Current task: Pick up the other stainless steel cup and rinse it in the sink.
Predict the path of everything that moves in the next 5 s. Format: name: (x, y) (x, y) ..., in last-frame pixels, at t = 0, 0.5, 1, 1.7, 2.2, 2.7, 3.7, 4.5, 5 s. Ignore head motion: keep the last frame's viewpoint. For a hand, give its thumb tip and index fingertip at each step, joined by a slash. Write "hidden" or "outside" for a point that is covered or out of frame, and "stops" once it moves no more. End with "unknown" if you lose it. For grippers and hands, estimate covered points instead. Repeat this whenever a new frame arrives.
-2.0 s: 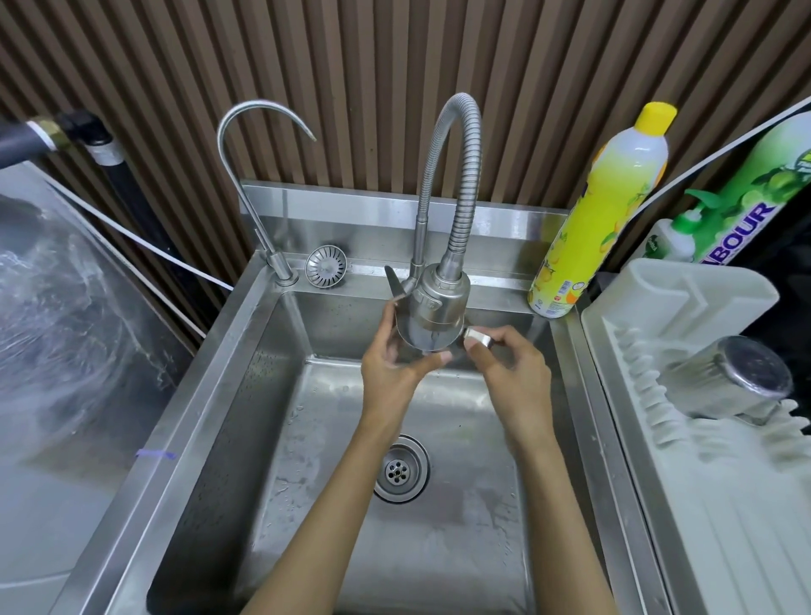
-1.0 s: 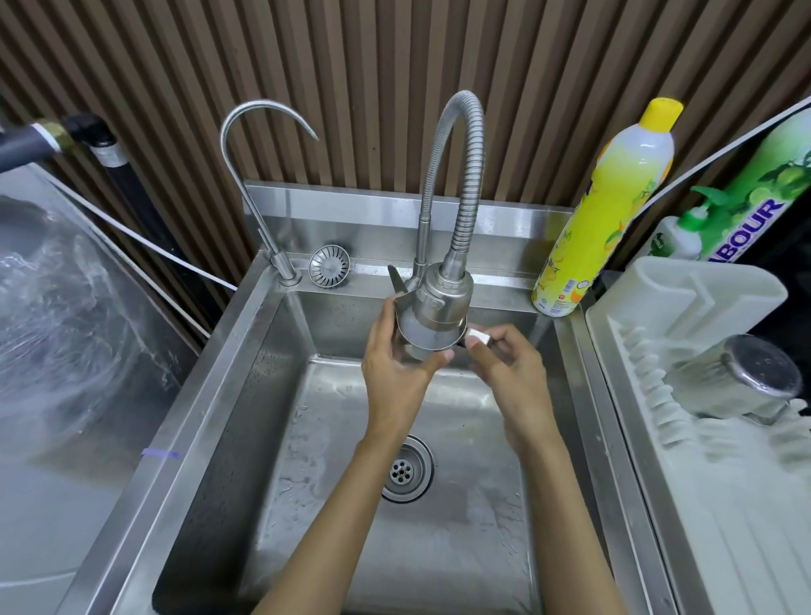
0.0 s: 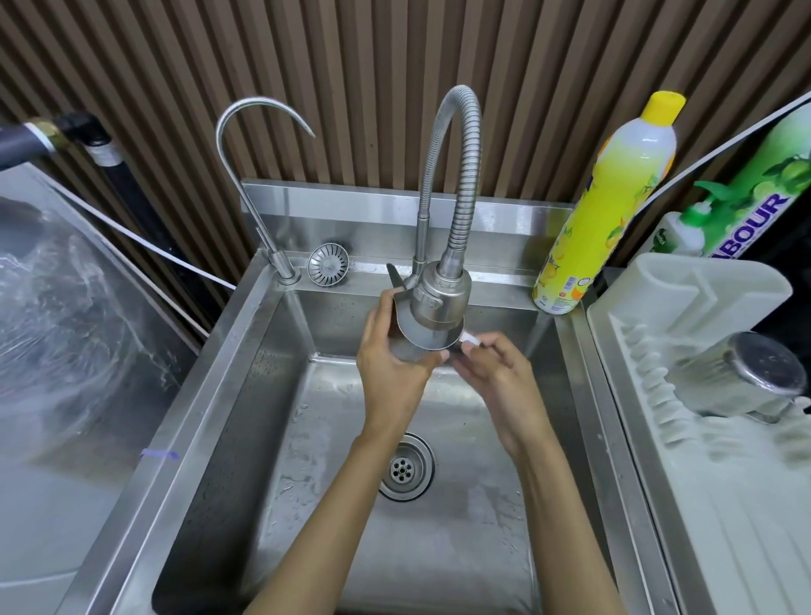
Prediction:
stainless steel cup with handle: (424, 328) (439, 371) (421, 327) (442, 333) (423, 362) (432, 329) (433, 328) (439, 345) (461, 325)
left hand: (459, 354)/(412, 293) (462, 353)/(432, 331) (448, 346)/(407, 277) (476, 358)/(424, 294) (473, 350)/(422, 324) (463, 355)/(419, 297) (464, 358)/(423, 297) (456, 377)/(442, 346) (437, 389)/(420, 358)
right hand: (460, 345)/(464, 352) (471, 328)/(477, 341) (453, 342)/(453, 347) (477, 334)/(480, 341) (464, 335)/(469, 355) (469, 333)/(475, 342) (468, 336)/(481, 345) (452, 335)/(460, 326) (461, 349)/(457, 337)

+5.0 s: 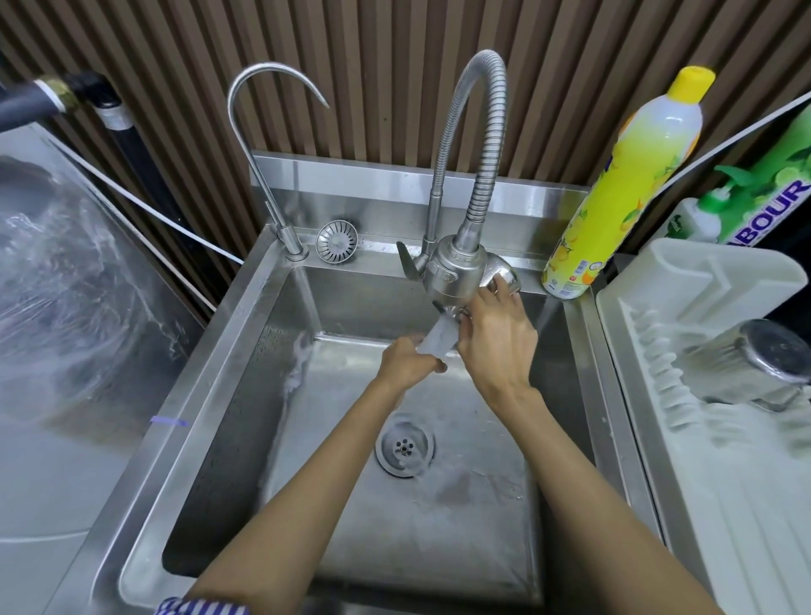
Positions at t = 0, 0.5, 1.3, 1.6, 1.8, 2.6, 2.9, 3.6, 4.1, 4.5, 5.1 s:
stainless steel cup with handle: (471, 304) (437, 306) (438, 300) (429, 314) (446, 349) (442, 333) (452, 311) (455, 349) (437, 308) (452, 345) (438, 313)
left hand: (445, 368)/(428, 337) (464, 335)/(421, 283) (469, 325)/(426, 272) (454, 337)/(406, 268) (479, 342)/(434, 315) (481, 336)/(428, 300) (485, 334)/(440, 290) (485, 345)/(446, 322) (470, 327)/(418, 267) (480, 340)/(443, 316) (463, 334)/(420, 261)
right hand: (472, 328)/(469, 315) (469, 318)/(485, 326) (470, 310)/(488, 316) (457, 327)/(458, 336) (479, 317)/(491, 335) (479, 309)/(485, 321) (488, 307)/(497, 307) (482, 315)/(493, 330) (471, 316)/(484, 325) (482, 317)/(494, 329) (463, 327)/(471, 335)

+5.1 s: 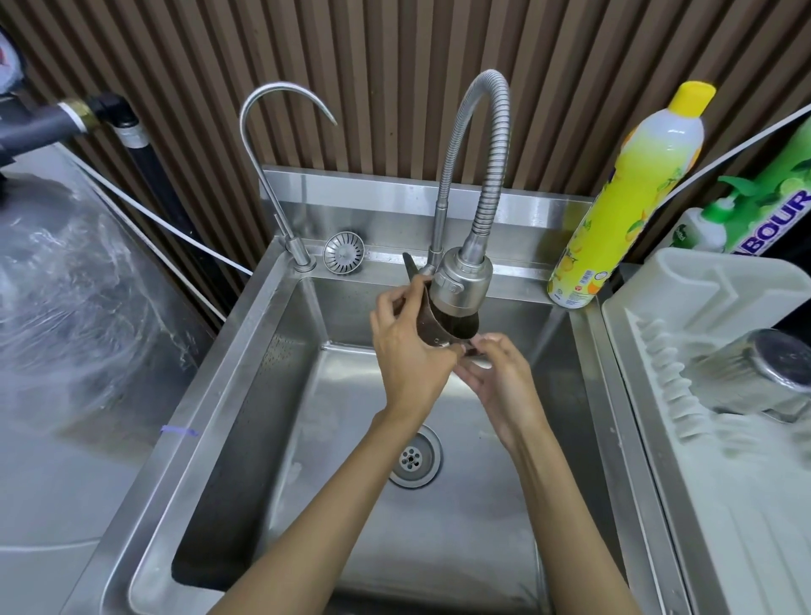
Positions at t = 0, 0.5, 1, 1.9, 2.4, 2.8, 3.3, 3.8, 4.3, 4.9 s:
stainless steel cup with handle: (444, 323) (462, 325) (441, 325) (431, 339) (455, 319) (435, 344) (452, 315) (450, 346) (445, 309) (463, 355)
left hand: (468, 344)/(426, 273) (490, 349)/(455, 305) (479, 345)/(430, 290) (475, 339)/(420, 302) (490, 343)/(443, 281) (473, 346)/(426, 310) (485, 338)/(441, 271) (483, 335)/(441, 308) (478, 335)/(440, 275) (487, 359)/(454, 333)
right hand: (468, 337)/(476, 346) (505, 321)/(516, 320) (476, 332)/(480, 340) (469, 330)/(473, 342) (487, 326)/(503, 332) (474, 335)/(474, 347) (485, 322)/(500, 326) (483, 314)/(493, 330) (474, 325)/(489, 332) (491, 325)/(505, 333)

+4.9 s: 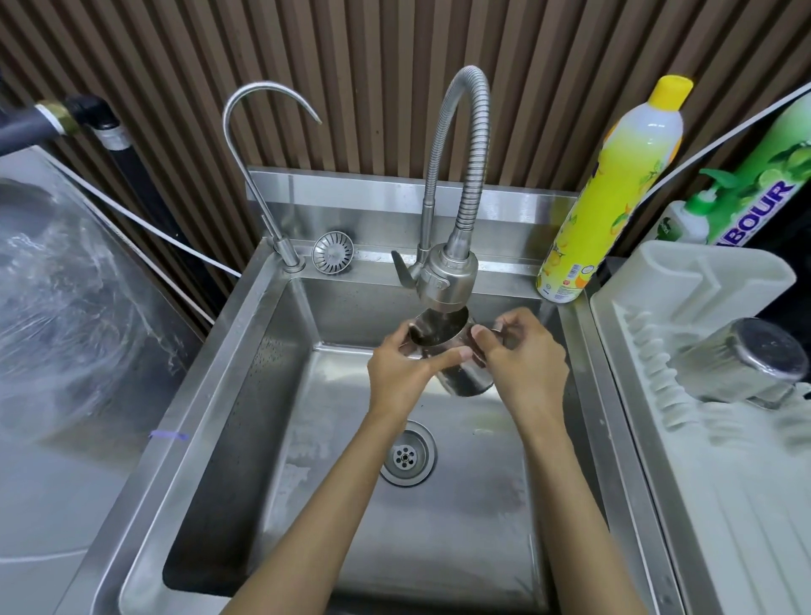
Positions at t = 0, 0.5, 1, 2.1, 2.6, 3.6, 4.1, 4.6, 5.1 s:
stainless steel cup with handle: (452, 350) (424, 306) (450, 340) (456, 326) (426, 324) (435, 362) (436, 321) (453, 344) (423, 323)
left hand: (476, 354)/(443, 329) (455, 327)/(412, 262) (469, 349)/(442, 324) (478, 356)/(438, 318) (460, 331)/(412, 284) (463, 344)/(423, 325) (471, 337)/(418, 283) (474, 333)/(438, 327) (466, 333)/(411, 288)
right hand: (479, 320)/(493, 327) (456, 318)/(456, 322) (475, 315)/(482, 320) (486, 315)/(490, 311) (461, 321)/(463, 329) (463, 329)/(472, 341) (463, 327)/(466, 336) (481, 312)/(492, 315) (455, 332)/(451, 340)

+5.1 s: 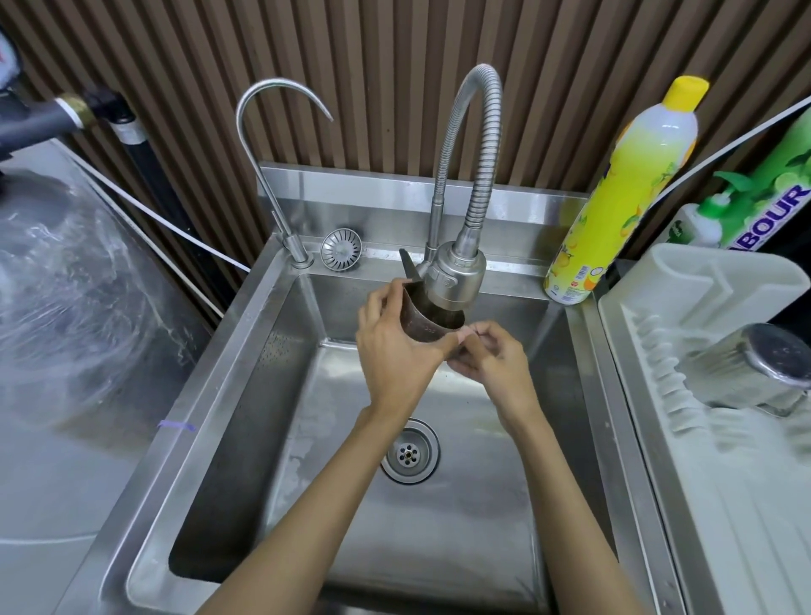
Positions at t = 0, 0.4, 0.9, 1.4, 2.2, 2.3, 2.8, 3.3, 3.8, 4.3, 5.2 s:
stainless steel cup with handle: (430, 321) (463, 338) (433, 332) (451, 314) (460, 336) (455, 320) (428, 328) (448, 316) (428, 338) (446, 313) (453, 314)
left hand: (472, 331)/(419, 286) (482, 336)/(454, 314) (478, 329)/(427, 298) (479, 340)/(443, 289) (477, 338)/(447, 319) (481, 330)/(445, 303) (477, 328)/(423, 290) (484, 336)/(438, 292) (477, 324)/(428, 296) (486, 334)/(441, 274) (474, 338)/(442, 287)
right hand: (462, 331)/(458, 338) (491, 308)/(503, 319) (468, 327)/(470, 340) (491, 312)/(494, 313) (487, 308)/(502, 316) (493, 303)/(502, 307) (464, 325)/(467, 337) (487, 316)/(496, 321) (467, 317)/(473, 330) (484, 315)/(494, 319) (490, 309)/(500, 310)

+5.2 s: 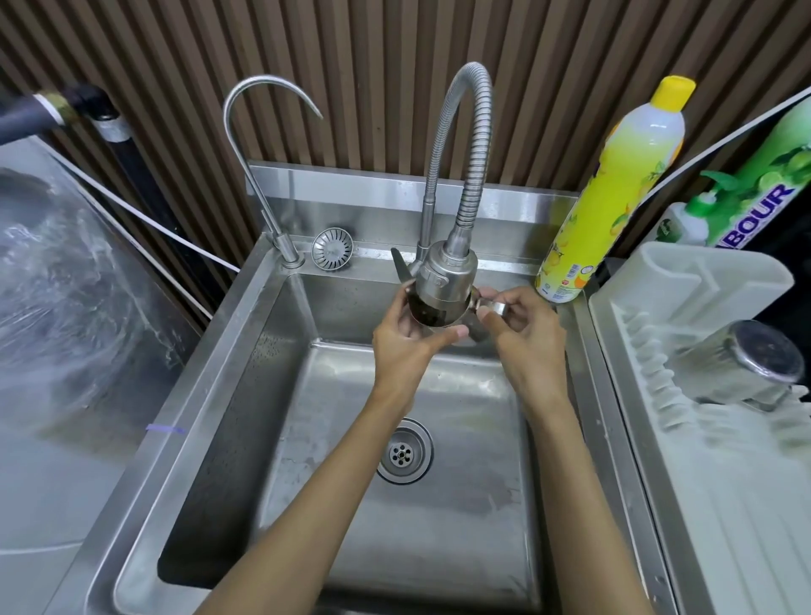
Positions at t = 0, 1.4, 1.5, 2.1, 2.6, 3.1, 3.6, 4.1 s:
stainless steel cup with handle: (445, 313) (425, 316) (422, 335) (436, 304) (431, 353) (437, 307) (430, 341) (473, 313)
left hand: (466, 337)/(433, 286) (469, 323)/(413, 270) (470, 324)/(420, 288) (473, 325)/(422, 277) (465, 333)/(424, 313) (464, 333)/(427, 278) (458, 360)/(420, 327) (441, 377)/(432, 351)
right hand: (481, 307)/(491, 309) (459, 321)/(459, 329) (462, 320)/(465, 332) (475, 306)/(486, 312) (462, 314)/(473, 332) (476, 307)/(491, 314) (454, 328)/(458, 328) (459, 316)/(452, 307)

